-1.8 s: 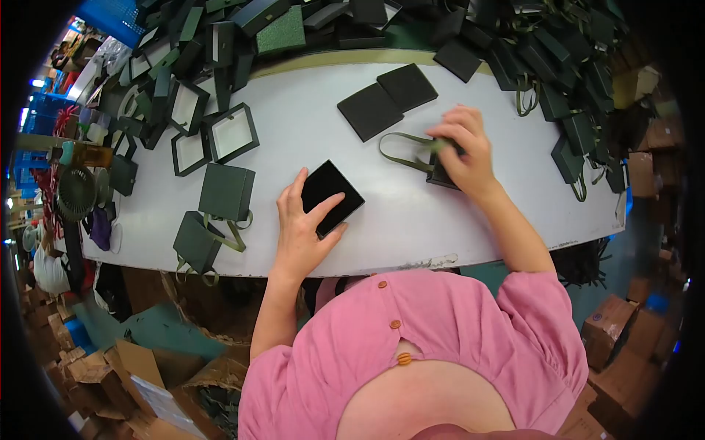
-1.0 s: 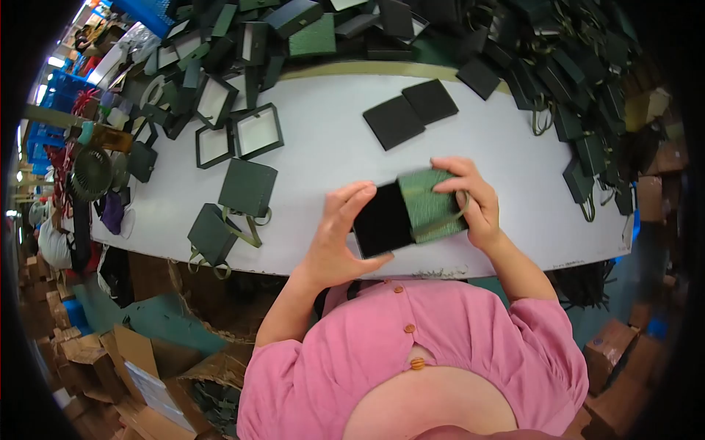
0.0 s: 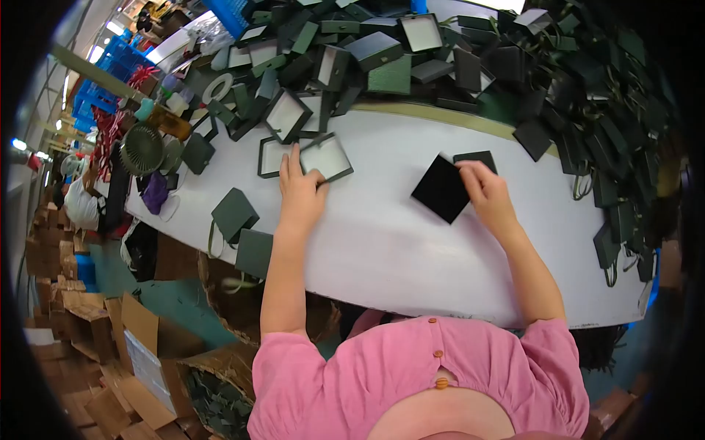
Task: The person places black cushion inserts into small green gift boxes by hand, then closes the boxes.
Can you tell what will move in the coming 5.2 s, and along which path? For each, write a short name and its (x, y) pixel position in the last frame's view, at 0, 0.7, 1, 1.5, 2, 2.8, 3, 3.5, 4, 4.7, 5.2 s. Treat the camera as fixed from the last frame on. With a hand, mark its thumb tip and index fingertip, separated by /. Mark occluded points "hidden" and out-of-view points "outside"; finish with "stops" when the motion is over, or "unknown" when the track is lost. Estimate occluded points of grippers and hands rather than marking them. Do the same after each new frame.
green drawer tray with white lining: (326, 159) (434, 242) (391, 237) (388, 235) (376, 244) (424, 246) (475, 256) (422, 246) hidden hidden hidden
black square cushion insert: (443, 188) (436, 240) (392, 235) (388, 234) (376, 243) (424, 246) (475, 256) (422, 246) hidden hidden hidden
green box sleeve with ribbon handles: hidden hidden hidden (532, 188) (453, 265) (465, 267) (466, 267) (468, 269) (436, 253) (253, 236) (253, 236)
green drawer tray with white lining: (275, 157) (275, 157) (275, 157) (275, 157) (275, 157) (275, 157) (275, 157) (275, 157) (275, 157) (279, 156) (432, 242)
black square cushion insert: (477, 164) (477, 164) (477, 164) (477, 164) (477, 164) (477, 164) (477, 164) (477, 164) (477, 164) (474, 194) (439, 239)
left hand: (325, 191)/(322, 181) (425, 266)/(441, 234) (394, 268)/(395, 225) (386, 261)/(380, 234) (378, 270)/(369, 249) (426, 276)/(410, 220) (465, 290)/(471, 231) (420, 274)/(409, 219) (439, 295)/(435, 227) (301, 173)/(267, 156) (415, 266)/(427, 208)
right hand: (462, 171)/(459, 169) (472, 181)/(478, 167) (567, 125)/(578, 111) (534, 222)/(540, 194) (437, 260)/(434, 238) (456, 291)/(452, 271) (455, 292)/(456, 267) (464, 296)/(464, 274) (443, 293)/(437, 251) (484, 185)/(488, 166) (438, 268)/(424, 245)

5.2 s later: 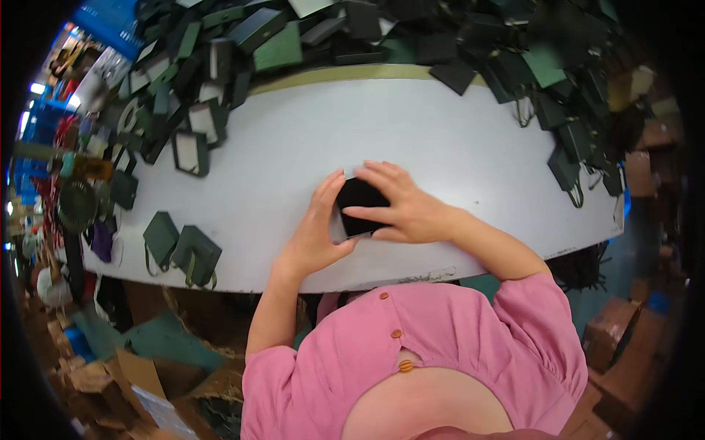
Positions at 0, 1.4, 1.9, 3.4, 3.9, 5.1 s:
green drawer tray with white lining: (360, 209) (307, 213) (284, 216) hidden hidden hidden
black square cushion insert: (362, 205) (307, 210) (286, 212) hidden hidden hidden
green box sleeve with ribbon handles: hidden (403, 215) (394, 219) (198, 259) hidden hidden
green drawer tray with white lining: hidden hidden hidden hidden (348, 169) (369, 205)
black square cushion insert: hidden hidden hidden hidden (343, 176) (370, 203)
left hand: (351, 239)/(342, 175) (319, 236)/(299, 200) (303, 234)/(275, 201) (214, 263)/(180, 246) (209, 181)/(173, 167) (356, 241)/(356, 199)
right hand: (376, 234)/(351, 215) (376, 203)/(383, 174) (377, 206)/(364, 202) (361, 50)/(363, 19) (372, 201)/(357, 165) (389, 194)/(376, 177)

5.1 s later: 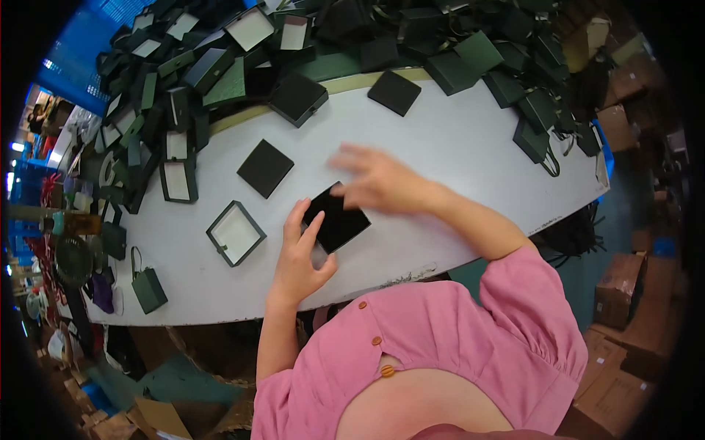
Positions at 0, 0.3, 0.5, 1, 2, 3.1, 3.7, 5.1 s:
green drawer tray with white lining: (336, 219) (333, 217) (319, 223) (276, 239) (260, 236) (269, 243) (290, 232) hidden
black square cushion insert: (336, 217) (333, 216) (319, 220) (275, 238) (260, 235) (269, 241) (290, 231) hidden
green box sleeve with ribbon handles: (449, 73) (445, 72) (410, 136) (380, 231) (373, 227) (389, 230) (374, 223) (207, 302)
green drawer tray with white lining: (236, 233) (236, 233) (236, 233) (236, 233) (236, 233) (236, 233) (236, 233) (203, 232)
black square cushion insert: (266, 167) (266, 167) (266, 167) (266, 167) (266, 167) (266, 167) (266, 167) (247, 170)
left hand: (330, 255)/(322, 216) (342, 251)/(321, 213) (329, 252)/(304, 218) (291, 264)/(250, 231) (357, 204)/(351, 199) (295, 261)/(265, 234) (315, 251)/(278, 222) (232, 248)/(216, 235)
right hand: (353, 204)/(337, 191) (440, 89)/(463, 61) (419, 167)/(418, 110) (362, 211)/(361, 191) (365, 249)/(350, 183) (394, 248)/(381, 231) (392, 221)/(370, 210) (270, 177)/(262, 165)

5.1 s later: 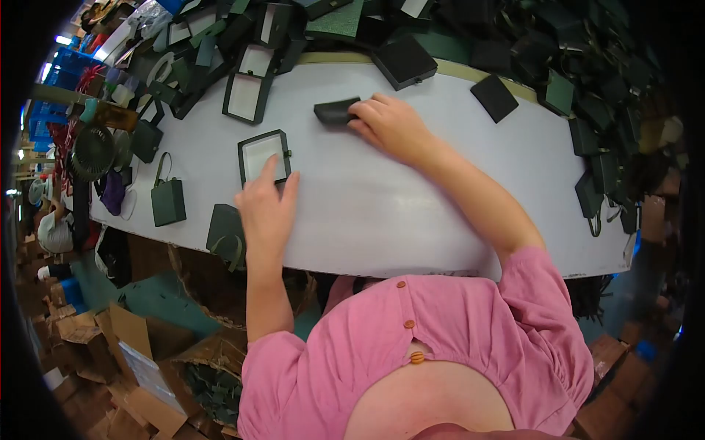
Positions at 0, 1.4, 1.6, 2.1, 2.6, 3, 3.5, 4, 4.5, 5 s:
green drawer tray with white lining: (264, 158) (426, 195) (428, 199) (440, 205) (429, 201) (344, 197) (315, 195) (381, 183) (395, 206) hidden
black square cushion insert: (338, 111) (461, 165) (463, 165) (455, 206) (439, 200) (349, 195) (318, 195) (383, 182) (398, 205) hidden
green box sleeve with ribbon handles: hidden (584, 138) (584, 138) (584, 138) (540, 148) (438, 189) (433, 197) (439, 193) (437, 187) (300, 175)
left hand: (287, 185)/(273, 167) (399, 221)/(397, 165) (400, 225)/(395, 166) (399, 227)/(418, 186) (413, 229)/(429, 186) (346, 221)/(326, 183) (323, 217)/(297, 183) (376, 209)/(360, 155) (389, 232)/(386, 172) (318, 199)/(297, 152)
right hand: (355, 128)/(351, 112) (445, 185)/(460, 137) (461, 181)/(461, 151) (472, 172)/(477, 154) (539, 158)/(557, 128) (430, 229)/(419, 204) (399, 174)/(389, 162) (462, 185)/(451, 170) (464, 174)/(447, 161) (424, 72)/(435, 45)

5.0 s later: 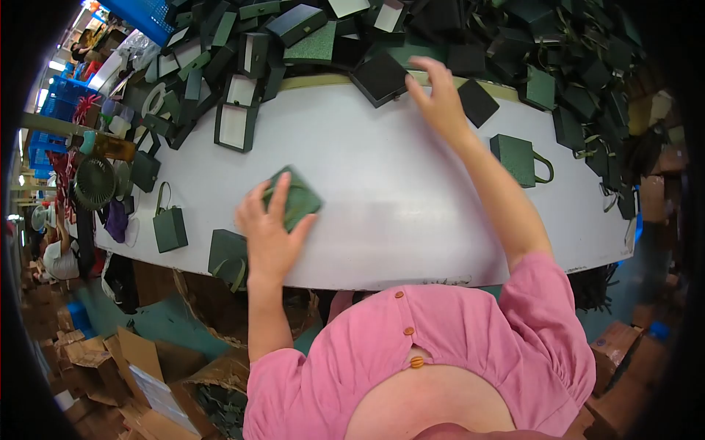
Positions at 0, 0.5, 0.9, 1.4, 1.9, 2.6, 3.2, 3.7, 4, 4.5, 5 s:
green box sleeve with ribbon handles: (290, 198) (217, 250) (217, 250) (217, 250) (217, 250) (217, 250) (217, 250) (217, 250) (190, 273) hidden hidden
green drawer tray with white lining: (380, 79) (355, 181) (374, 204) (379, 217) (362, 212) (348, 210) (376, 242) hidden hidden hidden hidden
black square cushion insert: (379, 75) (358, 178) (379, 193) (382, 215) (363, 211) (348, 208) (376, 241) hidden hidden hidden hidden
green box sleeve with ribbon handles: (514, 159) (514, 159) (514, 159) (514, 159) (457, 210) (450, 208) (438, 241) (267, 201) (217, 245) stops
black square cushion insert: (477, 102) (477, 102) (477, 102) (477, 102) (477, 102) (477, 102) (477, 102) (470, 103) (459, 122) (414, 178) (384, 207)
green drawer tray with white lining: (233, 126) (233, 126) (233, 126) (233, 126) (233, 126) (233, 126) (233, 126) (233, 126) (233, 126) (374, 200) (383, 208)
left hand: (308, 219)/(284, 177) (367, 222)/(321, 168) (387, 230)/(347, 169) (373, 245)/(379, 196) (344, 236)/(359, 211) (361, 235)/(340, 197) (375, 284)/(370, 197) (284, 224)/(268, 182) (241, 160)/(204, 135) (367, 230)/(356, 164) (374, 238)/(395, 219)
right hand: (399, 87)/(408, 58) (372, 182)/(374, 161) (394, 229)/(383, 219) (433, 216)/(427, 193) (483, 234)/(449, 235) (444, 240)/(445, 220) (458, 270)/(439, 261) (465, 122)/(470, 91) (478, 111)/(473, 97) (426, 212)/(408, 188) (501, 92)/(526, 69)

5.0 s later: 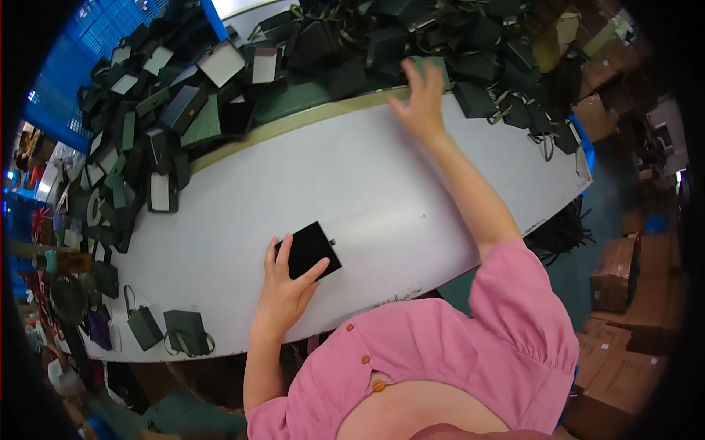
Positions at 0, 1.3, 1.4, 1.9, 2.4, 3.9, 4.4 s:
black square cushion insert: (308, 253) (263, 262) (285, 255) (293, 280) hidden hidden hidden
green drawer tray with white lining: (308, 254) (266, 262) (287, 254) (297, 279) hidden hidden hidden
green box sleeve with ribbon handles: (430, 75) (359, 224) (358, 236) (347, 246) (267, 231) hidden hidden
green drawer tray with white lining: (162, 191) (162, 191) (162, 191) (162, 191) (162, 191) (223, 279) (244, 291)
black square cushion insert: hidden hidden hidden hidden hidden (305, 220) (292, 206)
left hand: (313, 283)/(322, 260) (294, 282)/(276, 274) (309, 277)/(294, 266) (313, 315)/(288, 270) (286, 257)/(253, 210) (251, 292)/(244, 288) (273, 304)/(245, 295)
right hand: (388, 97)/(404, 63) (370, 241)/(350, 231) (369, 244)/(353, 234) (356, 245)/(339, 252) (291, 200)/(260, 165) (326, 246)/(309, 227) (319, 215)/(300, 203)

